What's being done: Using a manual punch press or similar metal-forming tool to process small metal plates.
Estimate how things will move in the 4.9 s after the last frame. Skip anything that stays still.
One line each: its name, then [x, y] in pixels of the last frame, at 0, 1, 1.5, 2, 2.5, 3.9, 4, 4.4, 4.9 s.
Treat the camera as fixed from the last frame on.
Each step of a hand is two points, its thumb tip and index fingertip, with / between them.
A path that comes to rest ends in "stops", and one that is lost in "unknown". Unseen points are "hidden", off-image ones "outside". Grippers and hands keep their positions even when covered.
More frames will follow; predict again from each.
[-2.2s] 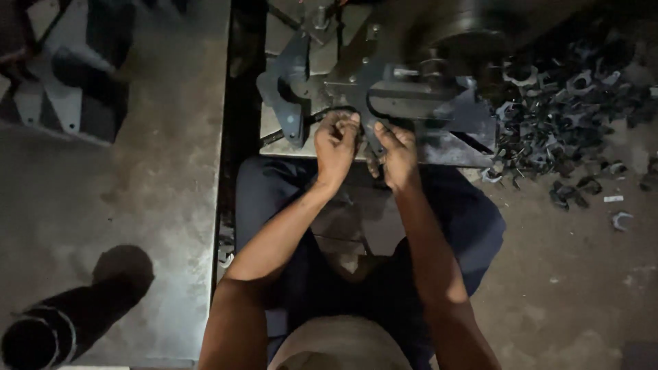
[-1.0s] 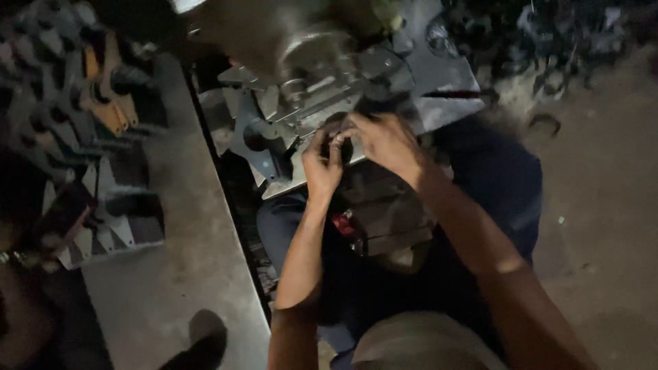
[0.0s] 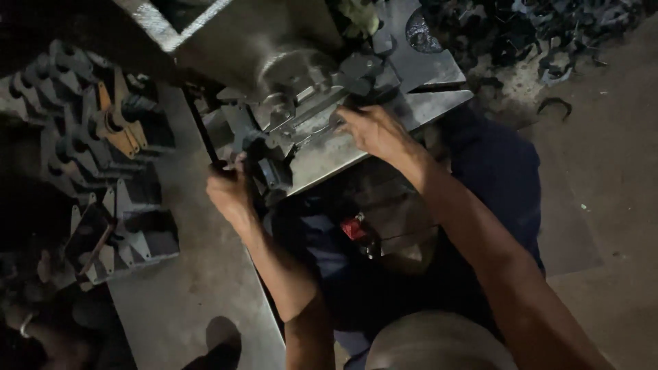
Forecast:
gray notched metal plate: [247, 149] [308, 139] [321, 126] [317, 128] [355, 112] [327, 129] [325, 127] [349, 110] [454, 52]
left hand: [241, 156]/[222, 166] [305, 139]/[304, 143] [313, 121]/[314, 132] [319, 146]/[312, 155] [327, 137]/[321, 122] [329, 145]/[329, 139] [327, 146]/[327, 138] [239, 161]/[211, 167] [239, 163]/[223, 163]
right hand: [353, 128]/[337, 111] [451, 44]/[435, 54] [338, 134]/[344, 147] [342, 123]/[346, 134] [385, 100]/[390, 118] [340, 140]/[340, 130] [341, 139]/[343, 128] [344, 121]/[352, 91] [459, 60]/[452, 43]

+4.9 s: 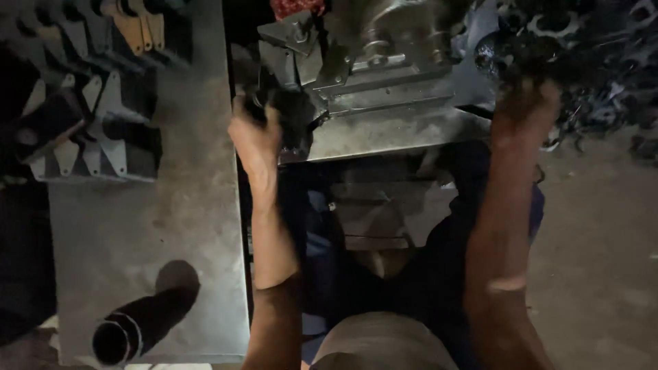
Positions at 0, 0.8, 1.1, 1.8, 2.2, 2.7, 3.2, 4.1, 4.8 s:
gray notched metal plate: [265, 101] [347, 99] [350, 95] [380, 95] [363, 114] [362, 105] [359, 104] [420, 85] hidden
gray notched metal plate: hidden [264, 105] [264, 105] [264, 105] [264, 105] [264, 105] [264, 105] [281, 111] [345, 99]
left hand: [271, 104]/[252, 98] [342, 109]/[345, 120] [341, 106]/[345, 116] [360, 105]/[356, 86] [351, 108]/[356, 117] [356, 123]/[357, 116] [283, 111]/[272, 103] [281, 115]/[274, 115] [341, 92]/[334, 108]
right hand: [529, 82]/[524, 64] [367, 115]/[367, 131] [370, 109]/[369, 123] [407, 97]/[398, 106] [387, 133]/[380, 133] [393, 120]/[380, 99] [387, 122]/[376, 104] [422, 100]/[425, 90] [368, 118]/[366, 130]

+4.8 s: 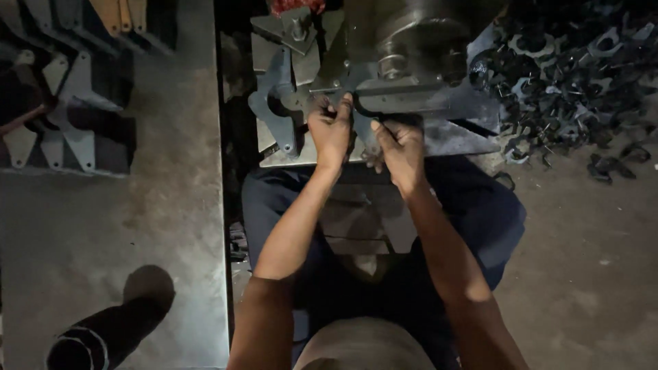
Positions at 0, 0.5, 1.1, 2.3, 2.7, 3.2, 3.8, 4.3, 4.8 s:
gray notched metal plate: [350, 103] [353, 101] [373, 105] [355, 107] [380, 107] hidden hidden hidden hidden
gray notched metal plate: [263, 103] [263, 103] [263, 103] [263, 103] [243, 102] [289, 105] [354, 136] [372, 116] [363, 123]
left hand: [347, 95]/[337, 111] [343, 110]/[338, 123] [343, 106]/[346, 97] [264, 107]/[245, 95] [240, 110]/[207, 107] [283, 111]/[270, 118] [347, 139]/[347, 142] [365, 125]/[366, 129] [350, 132]/[345, 130]
right hand: [372, 125]/[369, 137] [378, 117]/[376, 127] [397, 109]/[388, 104] [382, 127]/[375, 111] [379, 121]/[377, 104] unknown

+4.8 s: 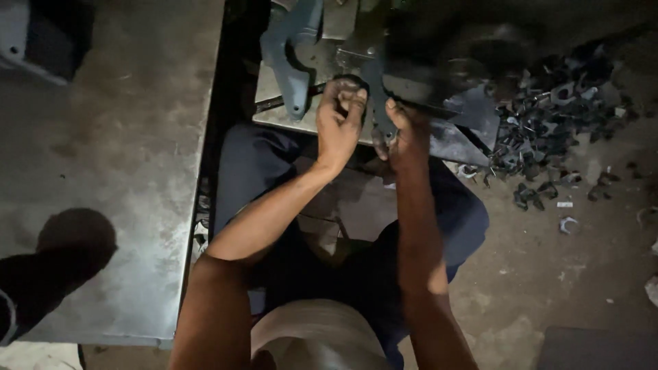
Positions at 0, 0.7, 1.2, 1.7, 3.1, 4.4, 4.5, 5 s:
gray notched metal plate: [279, 49] [279, 49] [279, 49] [279, 49] [366, 90] [395, 96] [397, 95] [379, 109]
left hand: [362, 92]/[357, 89] [361, 70]/[341, 82] [362, 98]/[362, 88] [321, 60]/[310, 42] [365, 85]/[350, 97] [372, 95]/[378, 69] [361, 97]/[382, 75] [362, 112]/[368, 105]
right hand: [393, 101]/[382, 117] [429, 96]/[412, 99] [408, 107]/[409, 87] [401, 117]/[400, 95] [377, 110]/[366, 130] [415, 106]/[398, 116] [415, 105]/[404, 102] [381, 117]/[380, 109]

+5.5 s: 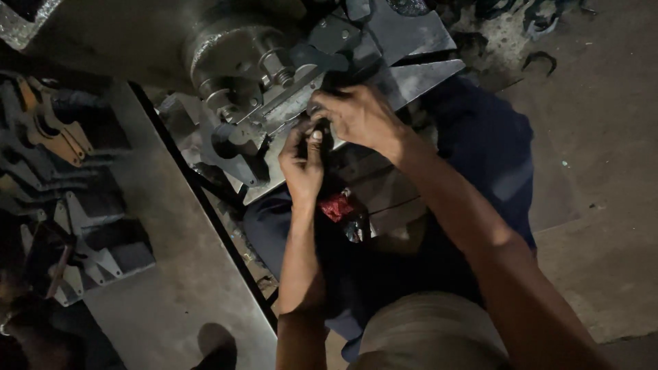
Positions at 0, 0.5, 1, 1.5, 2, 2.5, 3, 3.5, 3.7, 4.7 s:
gray notched metal plate: [298, 105] [301, 94] [333, 58] hidden hidden hidden hidden hidden hidden hidden
gray notched metal plate: [210, 150] [223, 145] [226, 141] [286, 127] [290, 103] [284, 110] [316, 90] [303, 135] [311, 108] [297, 106]
left hand: [319, 132]/[316, 121] [208, 135]/[182, 152] [207, 145]/[204, 165] [286, 124]/[286, 132] [289, 92]/[291, 105] [290, 126]/[283, 130] [303, 111]/[294, 93] [284, 134]/[282, 122] [299, 126]/[302, 117] [211, 143]/[200, 159]
right hand: [332, 113]/[316, 99] [329, 116]/[316, 89] [335, 87]/[331, 56] outside [325, 108]/[330, 121] [326, 103]/[336, 118] [356, 67]/[357, 81] [334, 146]/[330, 146] [338, 125]/[331, 118] [314, 116]/[315, 76]

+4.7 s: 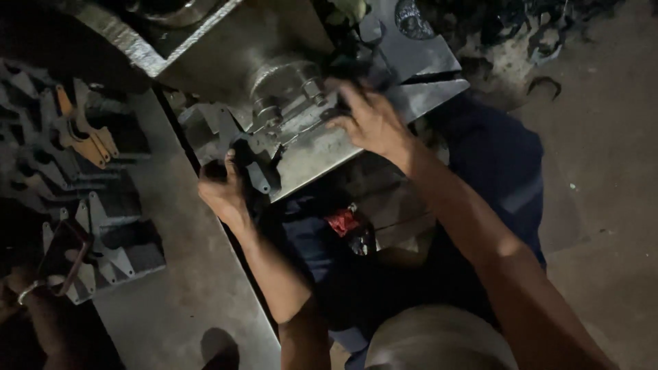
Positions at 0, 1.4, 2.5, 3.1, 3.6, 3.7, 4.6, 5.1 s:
gray notched metal plate: [231, 152] [302, 108] [324, 104] [334, 122] [308, 119] [308, 116] [360, 71] hidden
gray notched metal plate: hidden [227, 151] [227, 151] [227, 151] [227, 151] [227, 151] [240, 150] [281, 146]
left hand: [230, 149]/[218, 164] [289, 126]/[298, 133] [309, 118]/[290, 101] [332, 134]/[332, 119] [322, 147]/[321, 140] [318, 145]/[317, 139] [236, 146]/[229, 161] [273, 146]/[268, 148]
right hand: [329, 121]/[330, 83] [328, 115]/[336, 132] [345, 94]/[350, 114] [336, 124]/[329, 119] [337, 123]/[326, 111] [341, 123]/[326, 112] [356, 86]/[360, 64] [481, 7]/outside

